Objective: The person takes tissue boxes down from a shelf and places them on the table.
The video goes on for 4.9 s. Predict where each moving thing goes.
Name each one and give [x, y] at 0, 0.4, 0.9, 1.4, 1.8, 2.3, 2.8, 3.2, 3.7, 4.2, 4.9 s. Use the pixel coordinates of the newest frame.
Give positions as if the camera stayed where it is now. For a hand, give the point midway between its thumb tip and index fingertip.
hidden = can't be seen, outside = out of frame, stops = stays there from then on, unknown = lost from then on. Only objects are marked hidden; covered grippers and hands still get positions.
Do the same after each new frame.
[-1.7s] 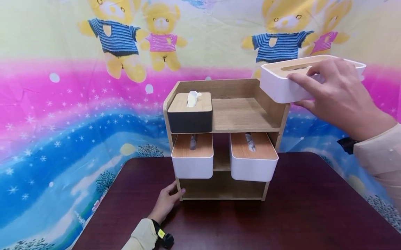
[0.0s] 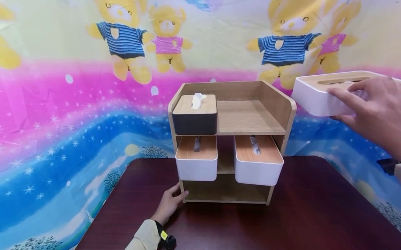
white tissue box with wooden lid: [343, 93] [344, 100] [339, 108] [337, 115] [337, 119] [333, 127] [329, 132] [326, 135] [325, 138] [323, 143] [318, 150]
right hand: [336, 103] [332, 110] [324, 117] [326, 127] [328, 131] [325, 141] [321, 147] [319, 148] [318, 152] [315, 156] [310, 163]

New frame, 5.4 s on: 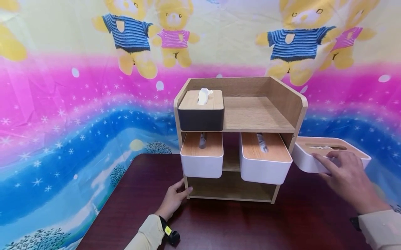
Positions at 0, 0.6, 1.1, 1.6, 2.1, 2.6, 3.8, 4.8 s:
white tissue box with wooden lid: [329, 154] [325, 159] [323, 164] [321, 167] [318, 170] [316, 173] [314, 177] [312, 178]
right hand: [319, 168] [316, 172] [313, 175] [310, 176] [308, 179] [306, 181] [303, 184] [300, 186]

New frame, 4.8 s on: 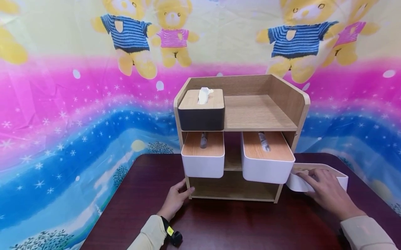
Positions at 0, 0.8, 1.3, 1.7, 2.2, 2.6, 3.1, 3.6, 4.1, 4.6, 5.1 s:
right hand: [303, 184] [306, 187] [305, 189] [303, 191] [304, 190] [303, 188] [306, 188] [305, 193] [299, 193] [302, 197] [301, 196]

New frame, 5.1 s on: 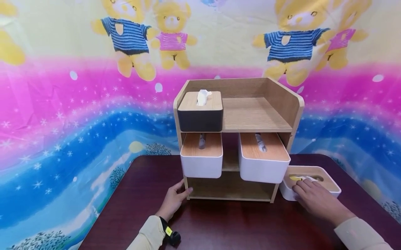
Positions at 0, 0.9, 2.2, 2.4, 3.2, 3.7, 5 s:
right hand: [296, 195] [298, 192] [296, 175] [296, 171] [297, 157] [297, 153] [284, 138]

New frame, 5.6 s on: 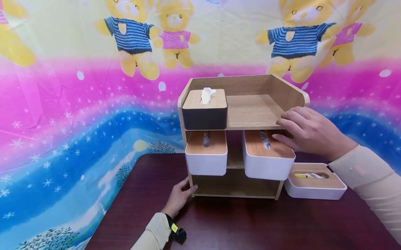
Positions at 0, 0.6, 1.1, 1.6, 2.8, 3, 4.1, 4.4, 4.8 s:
right hand: [279, 131] [270, 127] [260, 126] [253, 124] [233, 117] stops

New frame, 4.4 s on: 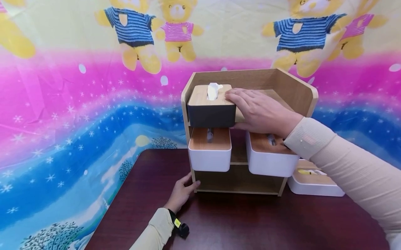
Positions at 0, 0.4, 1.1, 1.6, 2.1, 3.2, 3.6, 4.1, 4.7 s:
black tissue box with wooden lid: [212, 106] [214, 106] [217, 104] [216, 103] [219, 101] [242, 90] [249, 90] [256, 82] [271, 74]
right hand: [232, 114] [235, 112] [237, 108] [238, 105] [235, 105] [236, 104] [236, 104] [241, 94] [249, 84]

